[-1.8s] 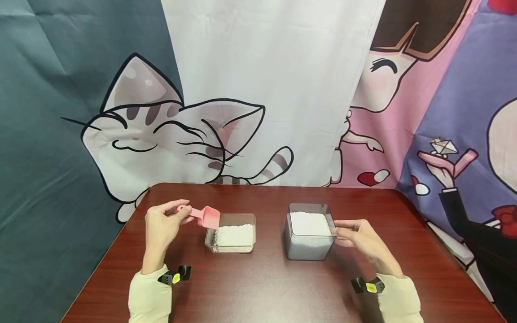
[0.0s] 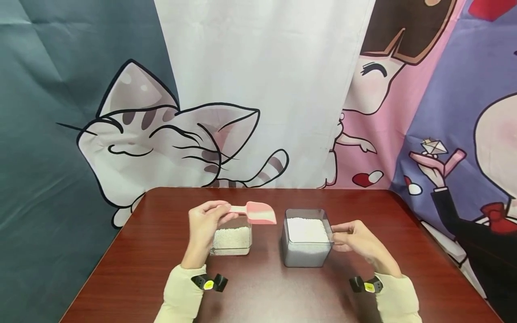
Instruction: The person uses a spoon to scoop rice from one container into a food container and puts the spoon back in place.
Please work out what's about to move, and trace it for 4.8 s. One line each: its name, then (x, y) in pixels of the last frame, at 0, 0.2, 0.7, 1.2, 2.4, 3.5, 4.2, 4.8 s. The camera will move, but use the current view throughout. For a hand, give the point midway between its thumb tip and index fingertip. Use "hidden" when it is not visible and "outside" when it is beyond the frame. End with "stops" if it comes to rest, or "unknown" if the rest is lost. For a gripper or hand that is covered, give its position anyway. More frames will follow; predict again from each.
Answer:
pink plastic scoop: (256, 213) (271, 212) (284, 211) (294, 222) (300, 227) (302, 227) (298, 221) (266, 216)
left hand: (228, 206) (245, 202) (271, 196) (289, 203) (292, 217) (275, 219) (269, 216) (236, 215)

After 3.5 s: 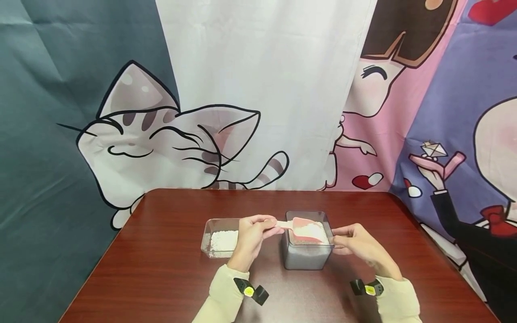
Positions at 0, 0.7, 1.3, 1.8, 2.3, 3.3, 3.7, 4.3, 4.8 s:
pink plastic scoop: (302, 229) (298, 223) (267, 218) (235, 217) (217, 218) (207, 227) (204, 225) (209, 222) (225, 215)
left hand: (276, 221) (270, 218) (237, 216) (204, 213) (185, 215) (184, 217) (187, 215) (190, 213) (195, 214)

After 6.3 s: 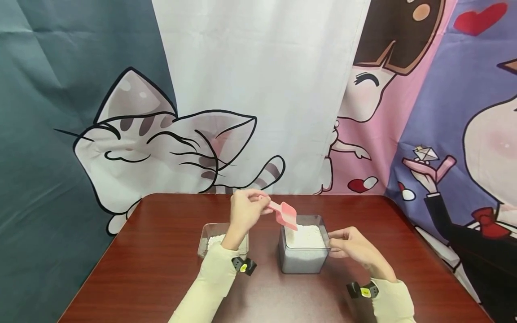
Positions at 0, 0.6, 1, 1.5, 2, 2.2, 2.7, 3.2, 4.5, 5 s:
pink plastic scoop: (284, 214) (292, 224) (296, 228) (297, 230) (298, 231) (297, 230) (296, 228) (293, 224) (232, 213) (222, 217)
left hand: (269, 198) (285, 208) (288, 214) (290, 219) (286, 218) (282, 217) (272, 219) (267, 219) (200, 211) (190, 213)

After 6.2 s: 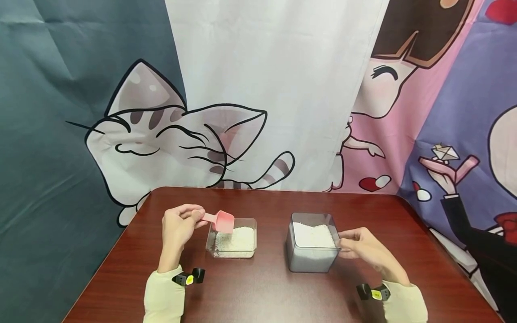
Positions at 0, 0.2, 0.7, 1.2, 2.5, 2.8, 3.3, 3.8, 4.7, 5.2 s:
pink plastic scoop: (221, 221) (221, 221) (222, 219) (243, 216) (298, 209) (301, 219) (303, 230) (304, 232) (302, 231) (303, 227)
left hand: (201, 210) (202, 210) (202, 209) (216, 206) (293, 191) (299, 202) (299, 213) (300, 216) (285, 215) (277, 219)

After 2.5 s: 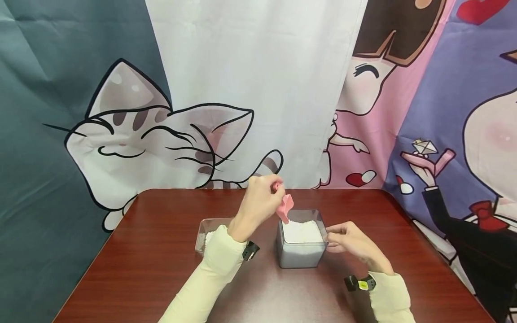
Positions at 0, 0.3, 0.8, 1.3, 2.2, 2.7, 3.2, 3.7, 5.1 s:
pink plastic scoop: (284, 205) (288, 216) (291, 227) (291, 228) (290, 227) (291, 224) (291, 220) (272, 214) (210, 221)
left hand: (280, 189) (285, 198) (287, 210) (287, 213) (273, 212) (265, 217) (262, 214) (241, 212) (183, 211)

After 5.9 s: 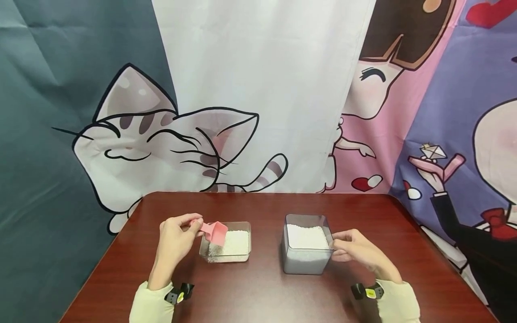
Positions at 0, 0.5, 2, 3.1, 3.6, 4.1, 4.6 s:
pink plastic scoop: (215, 232) (214, 229) (297, 228) (307, 236) (308, 237) (309, 233) (297, 225)
left hand: (199, 220) (192, 219) (286, 209) (301, 224) (291, 225) (282, 224) (269, 220)

